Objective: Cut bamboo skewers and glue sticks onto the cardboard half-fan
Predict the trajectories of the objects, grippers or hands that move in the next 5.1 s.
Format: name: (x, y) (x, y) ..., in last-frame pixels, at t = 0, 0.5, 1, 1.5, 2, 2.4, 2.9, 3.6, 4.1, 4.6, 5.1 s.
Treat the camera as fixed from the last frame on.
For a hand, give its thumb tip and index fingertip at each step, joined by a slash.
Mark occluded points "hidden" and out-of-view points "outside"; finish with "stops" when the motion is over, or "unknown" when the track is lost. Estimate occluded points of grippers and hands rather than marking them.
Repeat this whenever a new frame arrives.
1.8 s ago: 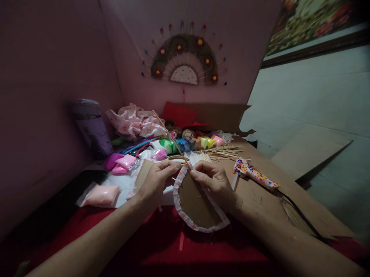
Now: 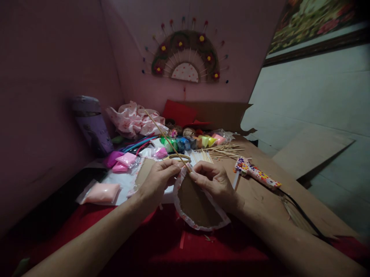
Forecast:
bamboo skewer: (166, 139) (166, 139) (166, 142) (166, 143) (165, 144) (163, 145) (163, 147) (168, 143) (170, 149) stops

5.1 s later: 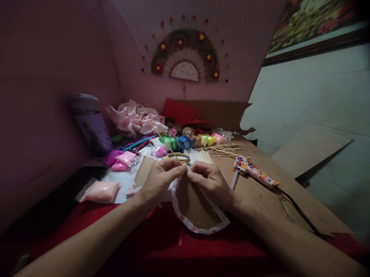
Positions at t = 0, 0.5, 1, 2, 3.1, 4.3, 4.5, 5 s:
fabric-edged cardboard half-fan: (197, 205) (196, 204) (196, 204) (192, 206) (189, 207) (189, 209) stops

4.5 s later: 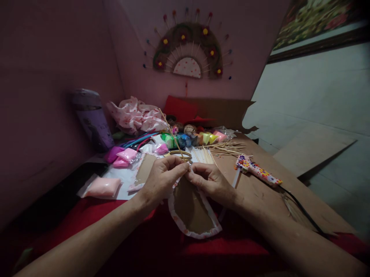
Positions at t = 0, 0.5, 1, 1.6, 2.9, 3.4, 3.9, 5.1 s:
fabric-edged cardboard half-fan: (191, 206) (191, 207) (190, 209) (190, 209) (191, 201) (194, 199) (193, 194) (192, 191)
bamboo skewer: (175, 138) (175, 139) (175, 139) (175, 139) (169, 143) (168, 144) (171, 144) (172, 140)
left hand: (191, 165)/(187, 173) (191, 165)/(188, 173) (191, 166)/(188, 175) (192, 167)/(189, 175) (186, 160)/(182, 168) (187, 159)/(181, 167) (185, 156)/(183, 165) (181, 151)/(181, 160)
right hand: (187, 174)/(191, 183) (187, 174)/(190, 184) (186, 176)/(192, 185) (186, 177)/(192, 185) (185, 173)/(191, 179) (185, 170)/(191, 177) stops

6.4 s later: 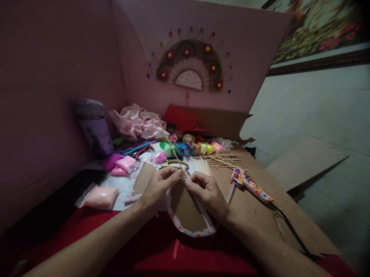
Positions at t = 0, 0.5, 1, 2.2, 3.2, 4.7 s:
fabric-edged cardboard half-fan: (188, 207) (189, 204) (189, 198) (178, 183) (183, 208) (185, 209)
bamboo skewer: (175, 155) (177, 147) (184, 139) (164, 130) (191, 144) (194, 145)
floral hot glue gun: (250, 185) (250, 185) (250, 185) (242, 178) (239, 180) (224, 179)
left hand: (185, 171)/(184, 177) (186, 174)/(184, 180) (190, 180)/(189, 183) (179, 170)/(178, 170) (185, 185)/(183, 191) (185, 192)/(191, 193)
right hand: (185, 182)/(189, 189) (188, 179)/(191, 185) (191, 175)/(193, 182) (250, 189)/(242, 175) (237, 195)/(233, 200) (212, 196)/(230, 212)

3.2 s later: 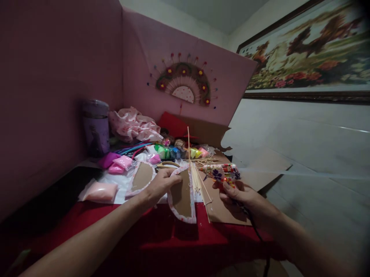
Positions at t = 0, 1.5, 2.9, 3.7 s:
bamboo skewer: (189, 146) (192, 147) (177, 155) (177, 155)
floral hot glue gun: (223, 174) (213, 173) (206, 163) (199, 165)
left hand: (183, 178)/(180, 184) (183, 184)/(187, 185) (190, 177)/(191, 184) (196, 187)/(193, 199)
right hand: (222, 182)/(219, 188) (206, 183)/(217, 196) (200, 165)/(201, 166) (203, 170)/(205, 162)

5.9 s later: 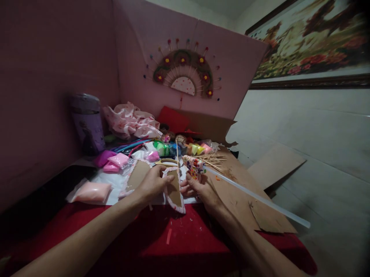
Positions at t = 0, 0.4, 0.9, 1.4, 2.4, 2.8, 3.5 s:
bamboo skewer: (177, 154) (189, 140) (189, 141) stops
left hand: (174, 176)/(172, 173) (173, 170)/(174, 169) stops
right hand: (185, 174)/(181, 185) (191, 174)/(189, 186) (194, 171)/(190, 184) (194, 171)/(190, 185) (193, 172)/(191, 187) (192, 173)/(191, 188) (191, 173)/(189, 185)

